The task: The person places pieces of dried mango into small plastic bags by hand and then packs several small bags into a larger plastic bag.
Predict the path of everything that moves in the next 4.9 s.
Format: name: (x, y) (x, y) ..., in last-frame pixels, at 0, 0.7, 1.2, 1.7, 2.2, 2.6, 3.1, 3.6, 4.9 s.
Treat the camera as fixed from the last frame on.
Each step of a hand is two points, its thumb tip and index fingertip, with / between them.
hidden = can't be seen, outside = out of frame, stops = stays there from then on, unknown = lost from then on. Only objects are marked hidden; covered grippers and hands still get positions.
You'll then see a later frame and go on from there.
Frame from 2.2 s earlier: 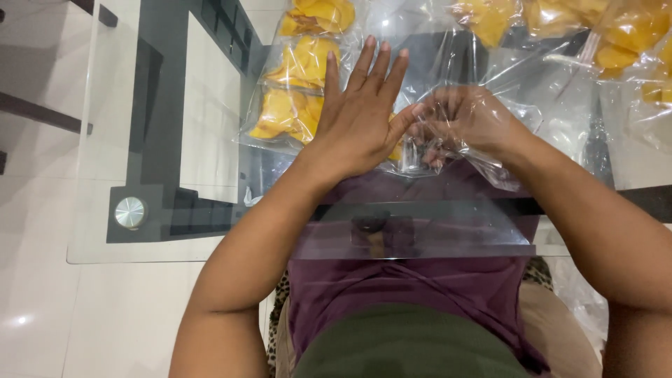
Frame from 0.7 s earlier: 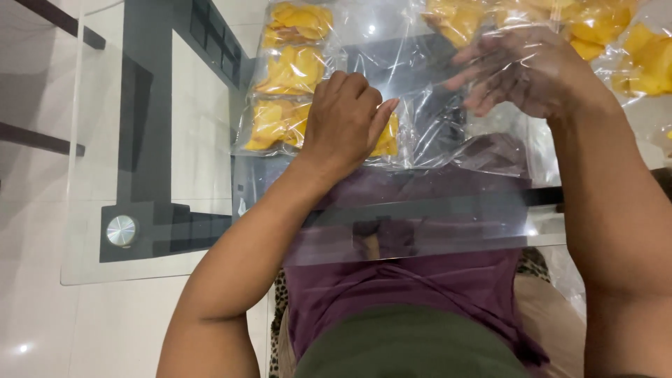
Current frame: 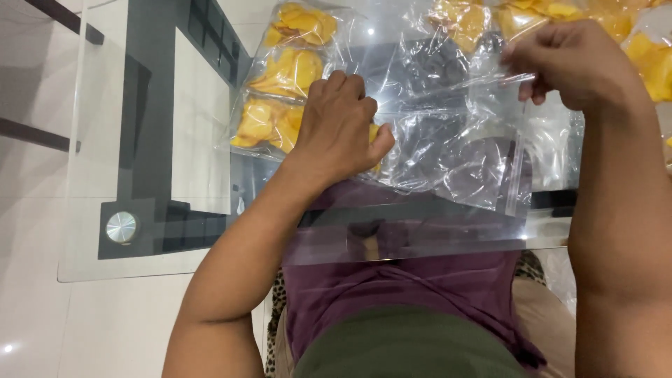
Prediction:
large clear plastic bag: (399, 105) (400, 113) (393, 109) (400, 88) (392, 85) stops
small bag of dried mango: (530, 18) (530, 18) (521, 15) (500, 4) (372, 76) (373, 85) (392, 121) (399, 129) (403, 134)
small bag of dried mango: (370, 142) hidden hidden hidden (359, 130) stops
left hand: (387, 124)/(360, 123) (407, 124)/(385, 131) (394, 139)/(393, 112) (409, 109)/(400, 66) (368, 60)/(363, 34) (381, 74)/(362, 72) (396, 91)/(399, 75) (392, 77)/(405, 94) (386, 82)/(397, 66)
right hand: (507, 53)/(507, 70) (545, 38)/outside (530, 37)/(531, 6) (507, 13)/outside (399, 117)/(375, 102) (418, 75)/(419, 30) (417, 84)/(419, 88) (419, 84)/(417, 73) (435, 79)/(429, 69)

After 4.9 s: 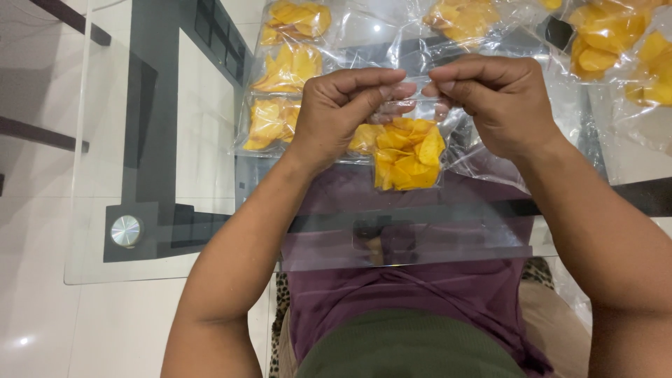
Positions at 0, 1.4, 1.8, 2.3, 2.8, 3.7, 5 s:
small bag of dried mango: (408, 147) (411, 146) (410, 142) (415, 136) (408, 137) (404, 128) (380, 56)
left hand: (391, 91)/(402, 74) (396, 94)/(402, 84) (391, 89)/(399, 79) (376, 94)/(399, 83) (385, 94)/(399, 89) (379, 88)/(390, 84) (420, 107)/(429, 92)
right hand: (442, 85)/(435, 75) (435, 91)/(436, 78) (438, 86)/(439, 74) (449, 81)/(440, 72) (443, 91)/(434, 80) (438, 90)/(433, 88) (440, 87)/(425, 102)

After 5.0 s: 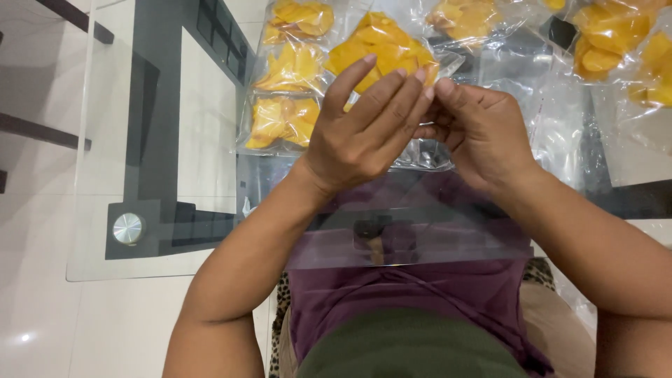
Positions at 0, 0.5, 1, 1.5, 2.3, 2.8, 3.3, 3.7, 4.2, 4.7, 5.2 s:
large clear plastic bag: (399, 89) (399, 89) (403, 107) (406, 105) (398, 105) (387, 104) (383, 98) (390, 102) (402, 105) (404, 105) (396, 108)
small bag of dried mango: (382, 55) (530, 8) (578, 45) (606, 66) (515, 79) (412, 80) (369, 83) (375, 86) (388, 92) (387, 90) (381, 93)
left hand: (422, 105)/(431, 91) (439, 128)/(434, 63) (416, 126)/(378, 116) (418, 135)/(398, 114) (455, 151)/(445, 90) (479, 189)/(481, 113) (471, 175)/(474, 98) (394, 104)/(383, 53) (400, 109)/(377, 44) (407, 119)/(400, 65) (409, 120)/(397, 70)
right hand: (442, 86)/(427, 101) outside/(567, 9) unknown

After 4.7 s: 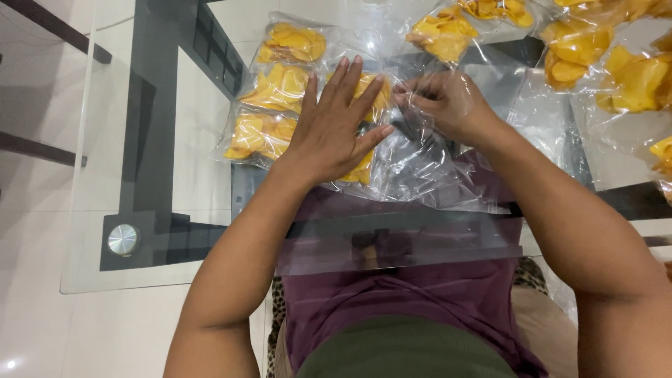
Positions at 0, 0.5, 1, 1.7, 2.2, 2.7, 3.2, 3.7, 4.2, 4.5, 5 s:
large clear plastic bag: (386, 113) (379, 116) (376, 115) (375, 119) (372, 120) (366, 121) stops
small bag of dried mango: (365, 98) (361, 99) (357, 98) (331, 82) stops
small bag of dried mango: (497, 8) (497, 8) (497, 8) (497, 8) (541, 0) (445, 26) (394, 104) (391, 110) (386, 127) (389, 133) (386, 146)
left hand: (389, 126)/(382, 77) (391, 127)/(379, 81) (390, 129)/(378, 75) (389, 130)/(380, 77) (391, 130)/(380, 76) (410, 121)/(336, 28) (391, 119)/(387, 80) (386, 113)/(382, 95) (379, 102)/(381, 94) (377, 102)/(383, 86) (374, 98)/(380, 84)
right hand: (396, 96)/(393, 100) (502, 84)/(474, 71) (511, 50)/(510, 66) (523, 46)/(525, 38) (547, 17)/outside (497, 23)/(486, 34) (439, 40)/(449, 25) (416, 82)/(413, 73) (404, 101)/(406, 88) (404, 96)/(407, 96) (403, 98)/(402, 85)

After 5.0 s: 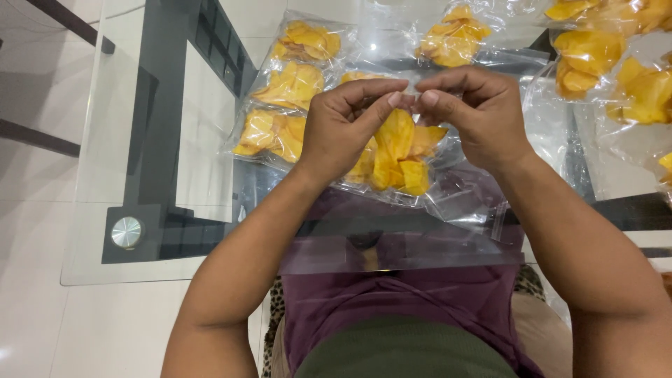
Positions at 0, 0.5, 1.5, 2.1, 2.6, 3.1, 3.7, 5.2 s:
small bag of dried mango: (403, 147) (404, 154) (410, 152) (407, 155) (407, 151) (410, 142) (412, 137) (408, 127)
left hand: (397, 98)/(403, 85) (399, 100)/(404, 86) (376, 98)/(394, 93) (402, 103)/(396, 96) (393, 104)/(395, 85) (389, 99)/(395, 84) (371, 96)/(393, 90) (382, 89)/(386, 81)
right hand: (424, 100)/(423, 86) (430, 95)/(420, 81) (443, 95)/(433, 85) (433, 106)/(425, 92) (431, 102)/(426, 86) (435, 94)/(431, 80) (440, 88)/(429, 85) (435, 84)/(426, 86)

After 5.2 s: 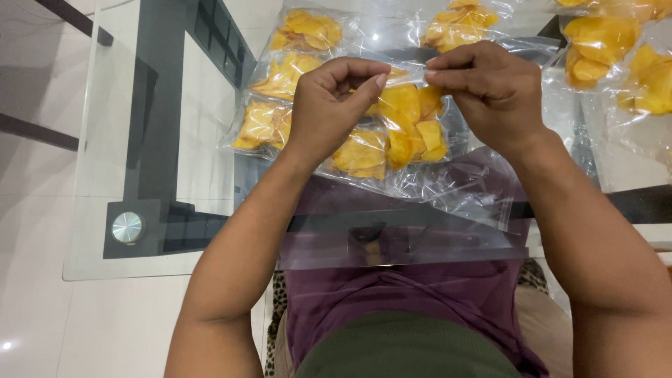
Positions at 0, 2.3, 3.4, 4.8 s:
large clear plastic bag: (386, 113) (399, 116) (394, 108) (384, 98)
small bag of dried mango: (412, 120) (590, 85) (446, 76) (388, 41)
left hand: (384, 80)/(389, 72) (431, 121)/(423, 101) (395, 98)/(369, 56) (402, 113)/(368, 41)
right hand: (440, 75)/(431, 77) (637, 45)/(632, 45) (492, 59)/(505, 71) (418, 40)/(422, 55)

